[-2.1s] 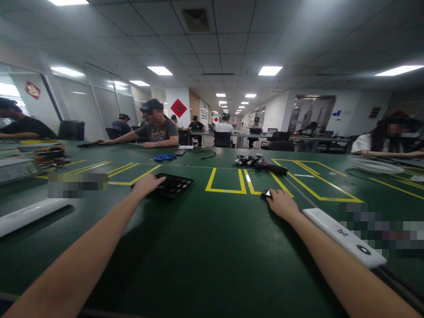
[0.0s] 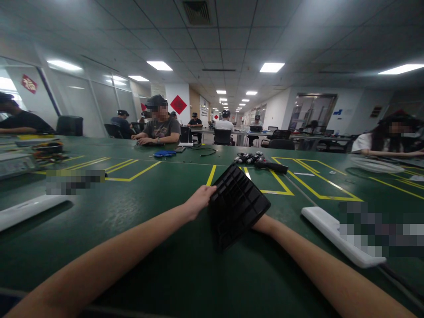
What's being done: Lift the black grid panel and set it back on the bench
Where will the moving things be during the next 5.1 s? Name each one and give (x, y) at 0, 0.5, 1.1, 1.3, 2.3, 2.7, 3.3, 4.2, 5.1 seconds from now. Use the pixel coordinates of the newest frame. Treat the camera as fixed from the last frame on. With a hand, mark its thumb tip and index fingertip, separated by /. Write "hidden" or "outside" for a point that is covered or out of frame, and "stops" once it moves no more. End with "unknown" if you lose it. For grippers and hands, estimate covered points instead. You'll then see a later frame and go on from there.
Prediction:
black grid panel: (237, 206) (239, 206) (240, 206) (239, 205) (239, 206) (237, 205) (175, 182) (177, 182) (180, 182)
left hand: (215, 190)/(213, 192) (217, 189)/(212, 197) (225, 199)/(222, 201) (226, 201)/(222, 202) (217, 197)/(216, 196) (225, 207)/(221, 199) (180, 182)/(169, 186) (208, 189)/(211, 186) (179, 179)/(173, 182)
right hand: (232, 212)/(223, 194) (233, 212)/(224, 194) (233, 211)/(222, 198) (233, 210)/(222, 198) (232, 214)/(222, 197) (233, 210)/(222, 200) (275, 194)/(276, 190) (245, 199)/(244, 190) (275, 194)/(277, 190)

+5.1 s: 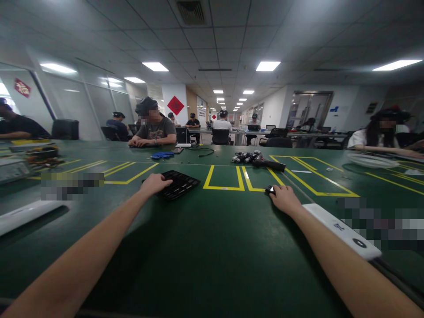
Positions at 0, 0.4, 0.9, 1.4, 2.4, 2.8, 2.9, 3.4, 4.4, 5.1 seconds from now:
black grid panel: (174, 184) (169, 183) (221, 192) (236, 204) (233, 205) (233, 205) (233, 205) (229, 206) (231, 202) (148, 184)
left hand: (173, 180)/(166, 183) (171, 186)/(163, 189) (212, 194)/(207, 191) (224, 207)/(219, 198) (216, 199)/(215, 200) (219, 201)/(216, 201) (219, 201)/(216, 201) (216, 201)/(213, 205) (220, 203)/(215, 198) (154, 181)/(141, 183)
right hand: (270, 193)/(272, 189) (266, 194)/(267, 186) (232, 205)/(228, 194) (230, 210)/(219, 198) (229, 210)/(218, 197) (227, 209)/(217, 198) (228, 210)/(217, 198) (226, 211)/(217, 195) (228, 207)/(220, 194) (272, 192)/(276, 190)

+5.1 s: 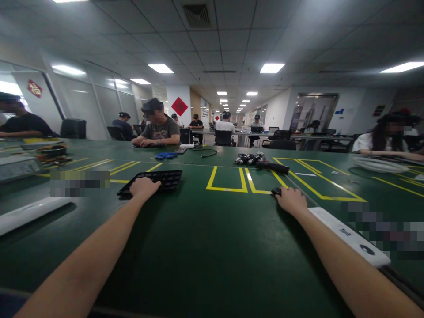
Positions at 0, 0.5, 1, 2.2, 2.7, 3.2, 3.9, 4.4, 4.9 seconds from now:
black grid panel: (154, 183) (152, 183) (152, 183) hidden (159, 183) (176, 177) (238, 202) stops
small black handheld device: (280, 193) (283, 196) hidden (280, 193) (279, 192) (261, 190) hidden hidden hidden
left hand: (159, 180)/(147, 182) (209, 198)/(208, 199) (205, 194)/(198, 197) unknown
right hand: (277, 194)/(281, 192) (233, 210)/(233, 200) (268, 191)/(269, 182) (277, 195)/(282, 193) (277, 195)/(282, 193) (261, 195)/(261, 185) (234, 208)/(225, 197) stops

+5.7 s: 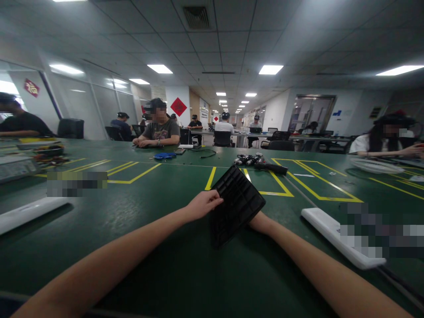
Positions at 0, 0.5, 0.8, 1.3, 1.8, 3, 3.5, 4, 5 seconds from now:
black grid panel: (235, 204) (234, 204) (234, 202) (221, 186) (151, 179) (154, 183) (157, 183) (171, 181) (240, 206)
small black handheld device: hidden hidden hidden (240, 197) (273, 189) (277, 192) (275, 191) (270, 190) hidden
left hand: (222, 201)/(218, 205) (217, 195)/(216, 195) (224, 212)/(221, 198) (214, 191)/(207, 188) (161, 179)/(148, 184) (189, 174)/(186, 181) (150, 172)/(145, 174) (172, 181)/(162, 186) (228, 211)/(226, 202)
right hand: (232, 209)/(224, 195) (231, 205)/(222, 192) (230, 207)/(223, 192) (238, 202)/(232, 191) (274, 191)/(274, 186) (278, 191)/(282, 190) (273, 194)/(277, 193) (269, 193)/(270, 187) (236, 209)/(227, 195)

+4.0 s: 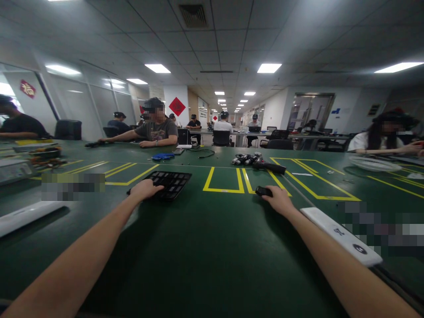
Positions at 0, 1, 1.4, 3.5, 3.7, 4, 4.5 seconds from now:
black grid panel: (163, 185) (232, 211) (227, 215) (226, 218) stops
left hand: (166, 185)/(154, 190) (220, 215)/(218, 206) (193, 199)/(195, 194) (210, 216)/(211, 214) (210, 217)/(212, 211) (210, 217)/(212, 213) (206, 209)/(205, 206)
right hand: (264, 195)/(265, 189) (227, 213)/(219, 200) (223, 218)/(215, 199) unknown

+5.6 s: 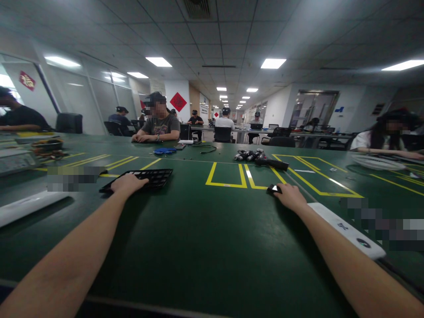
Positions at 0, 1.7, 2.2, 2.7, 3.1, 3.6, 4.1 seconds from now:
black grid panel: (140, 181) (141, 180) (210, 181) (239, 202) stops
small black handheld device: (276, 190) (278, 191) (245, 195) hidden hidden hidden hidden
left hand: (149, 179)/(136, 183) (144, 179)/(134, 180) (202, 184)/(196, 184) (227, 205)/(224, 196) (205, 191)/(208, 188) (213, 188)/(213, 197) (219, 198)/(221, 197)
right hand: (276, 192)/(276, 187) (277, 193)/(279, 190) (246, 200)/(244, 190) (236, 208)/(227, 196) stops

